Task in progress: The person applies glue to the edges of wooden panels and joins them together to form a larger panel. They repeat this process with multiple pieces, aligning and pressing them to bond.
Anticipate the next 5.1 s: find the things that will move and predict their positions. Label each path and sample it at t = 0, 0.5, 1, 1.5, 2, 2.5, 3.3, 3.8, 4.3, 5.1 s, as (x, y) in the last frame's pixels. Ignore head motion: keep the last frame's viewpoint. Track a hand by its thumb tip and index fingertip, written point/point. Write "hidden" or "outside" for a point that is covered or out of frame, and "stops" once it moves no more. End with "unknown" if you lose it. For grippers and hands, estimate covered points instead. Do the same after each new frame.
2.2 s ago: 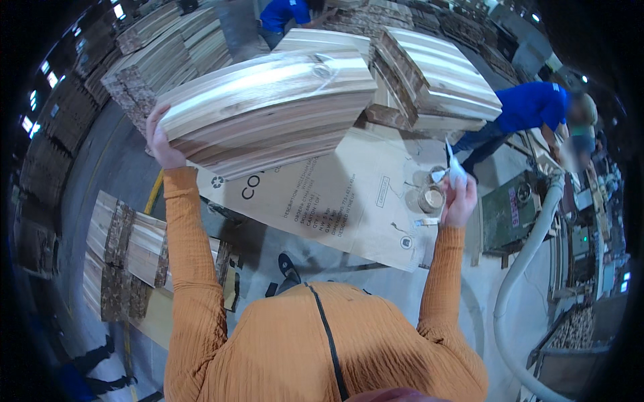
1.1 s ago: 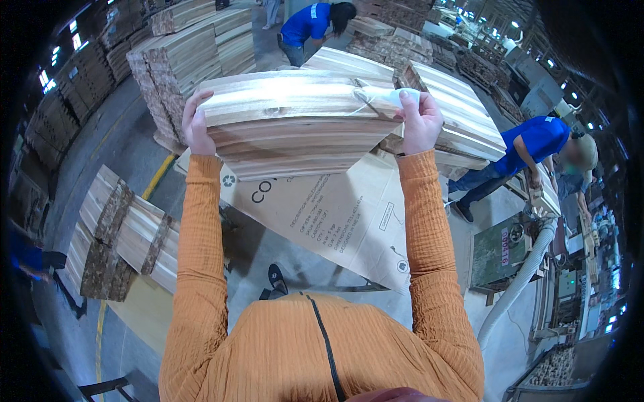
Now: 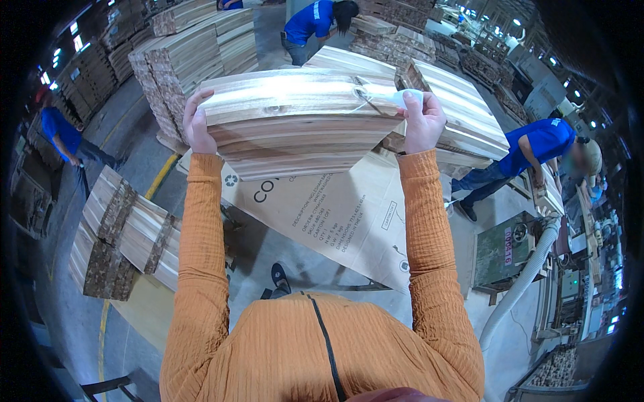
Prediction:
thick striped wooden panel: (298, 123) (300, 122) (304, 120) (316, 121) (303, 118) (296, 116) stops
small white glue bottle: (408, 98) (427, 107) (452, 242) (425, 271) (420, 267) stops
left hand: (201, 111)/(211, 91) (203, 108)/(213, 90) (237, 102)/(235, 64) (276, 103)/(261, 57) (282, 116)/(272, 61) (285, 113)/(273, 61) stops
right hand: (409, 91)/(407, 95) (438, 107)/(433, 104) (446, 246)/(446, 245) (418, 272)/(426, 270) (462, 199)/(453, 174) (388, 98)/(371, 88) (375, 82)/(364, 72) (377, 81)/(363, 71) (373, 76)/(358, 69) (369, 78)/(363, 70)

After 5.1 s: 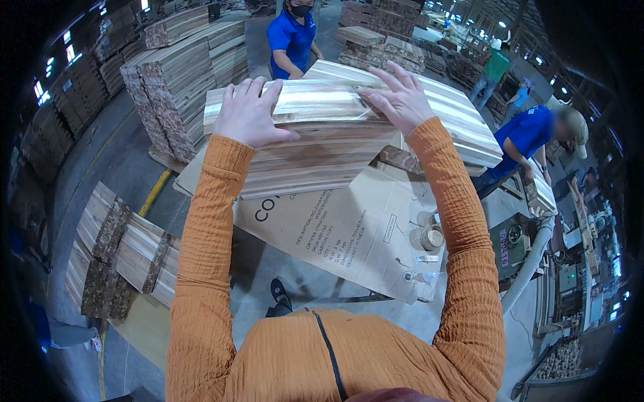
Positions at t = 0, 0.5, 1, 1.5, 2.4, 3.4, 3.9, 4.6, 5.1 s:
thick striped wooden panel: (299, 138) (300, 138) (316, 134) (314, 134) (303, 135) stops
small white glue bottle: (422, 277) (422, 277) (422, 277) (432, 272) (399, 89) stops
left hand: (292, 138)/(277, 81) (289, 133)/(276, 79) (273, 114)/(269, 69) (271, 115)/(265, 70) (289, 128)/(274, 76) stops
right hand: (373, 98)/(365, 88) (387, 97)/(381, 82) (481, 267)/(480, 267) (424, 274)/(432, 270) (393, 80)/(399, 87) (387, 82)/(392, 89) stops

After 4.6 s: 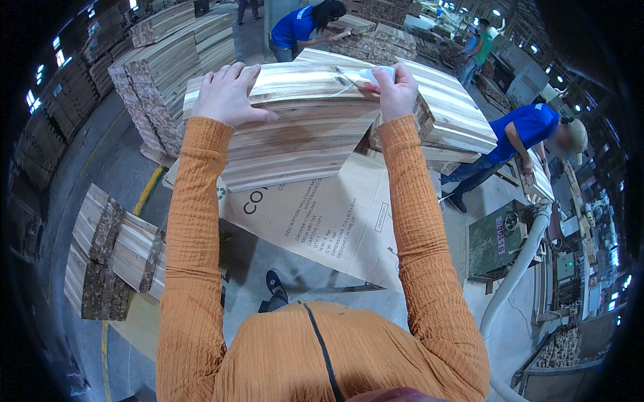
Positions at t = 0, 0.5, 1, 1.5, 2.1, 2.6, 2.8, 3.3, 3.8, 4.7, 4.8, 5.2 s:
thick striped wooden panel: (284, 124) (285, 124) (285, 125) (297, 123) (296, 123) (299, 124) (300, 125) (294, 120) (293, 122) (286, 125) (285, 126) (282, 120)
small white glue bottle: (381, 74) (380, 74) (384, 73) (437, 202) (417, 264) (422, 266) (416, 267) stops
left hand: (270, 118)/(255, 65) (269, 118)/(255, 65) (270, 116)/(253, 65) (265, 103)/(254, 57) (253, 99)/(246, 57) unknown
right hand: (376, 66)/(380, 76) (374, 66)/(379, 76) (380, 66)/(383, 74) (434, 203)/(434, 200) (412, 265)/(419, 266) (429, 265)/(432, 260) (447, 235)/(447, 231) (430, 208)/(440, 208) (435, 212)/(441, 212) (418, 103)/(418, 108) (405, 92)/(405, 98) (342, 65)/(347, 68)

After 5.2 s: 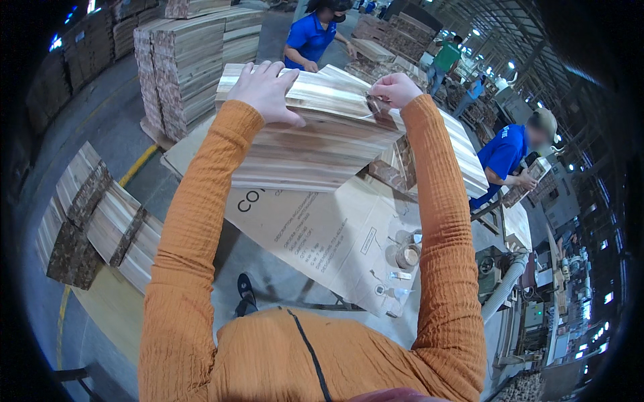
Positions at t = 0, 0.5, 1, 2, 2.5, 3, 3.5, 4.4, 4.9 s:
right hand: (369, 91)/(372, 95) (369, 92)/(374, 97) (369, 92)/(375, 96) (364, 91)/(382, 95) (379, 91)/(375, 87) (368, 103)/(365, 91) (375, 108)/(367, 91) (375, 107)/(370, 93) (389, 105)/(388, 94)

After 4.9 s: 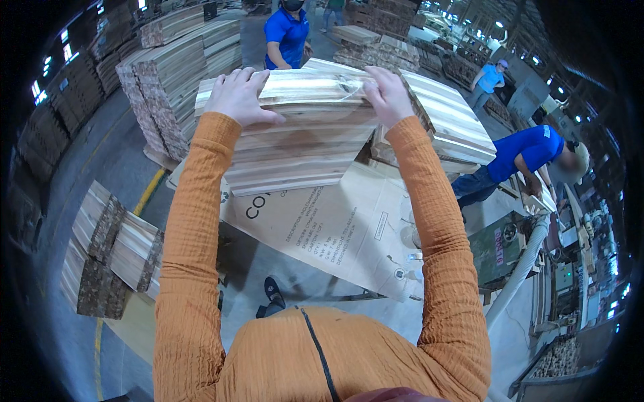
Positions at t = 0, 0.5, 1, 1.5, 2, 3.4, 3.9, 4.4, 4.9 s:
small white glue bottle: (414, 275) (414, 275) (417, 273) (427, 133) (380, 75) stops
left hand: (275, 121)/(264, 71) (260, 106)/(255, 65) (254, 98)/(251, 62) (271, 111)/(260, 67) (276, 115)/(262, 68) stops
right hand: (368, 85)/(366, 74) (489, 182)/(486, 188) (415, 279)/(424, 270) (426, 137)/(425, 133) (376, 66)/(380, 72) (372, 69)/(377, 77) stops

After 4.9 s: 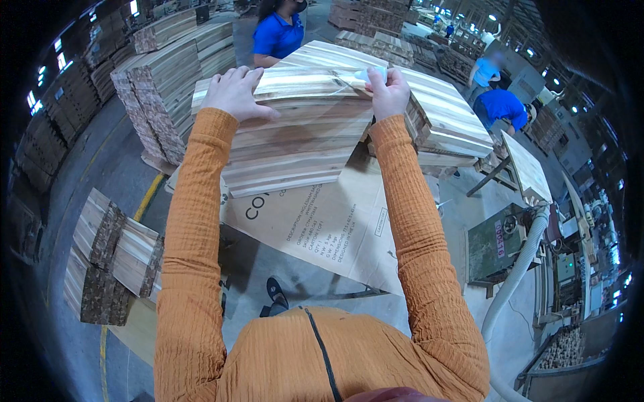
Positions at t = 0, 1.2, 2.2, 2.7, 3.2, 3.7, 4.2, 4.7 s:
thick striped wooden panel: (286, 130) (286, 130) (302, 150) (279, 220) (270, 222) (266, 222) (271, 217) (249, 223)
small white glue bottle: (374, 75) (372, 73) (429, 268) (420, 268) (410, 272) (410, 272) (410, 272) hidden
left hand: (273, 117)/(258, 70) (271, 116)/(257, 70) (276, 180)/(264, 119) (255, 258)/(249, 238) (246, 264)/(246, 258) (229, 265)/(205, 254) (217, 240)/(208, 242) (186, 234)/(195, 234)
right hand: (370, 67)/(372, 74) (367, 67)/(371, 75) (424, 266)/(427, 266) (415, 270)/(423, 265) (371, 265)/(370, 261) (321, 243)/(317, 240) (357, 199)/(355, 203) (332, 192)/(328, 198)

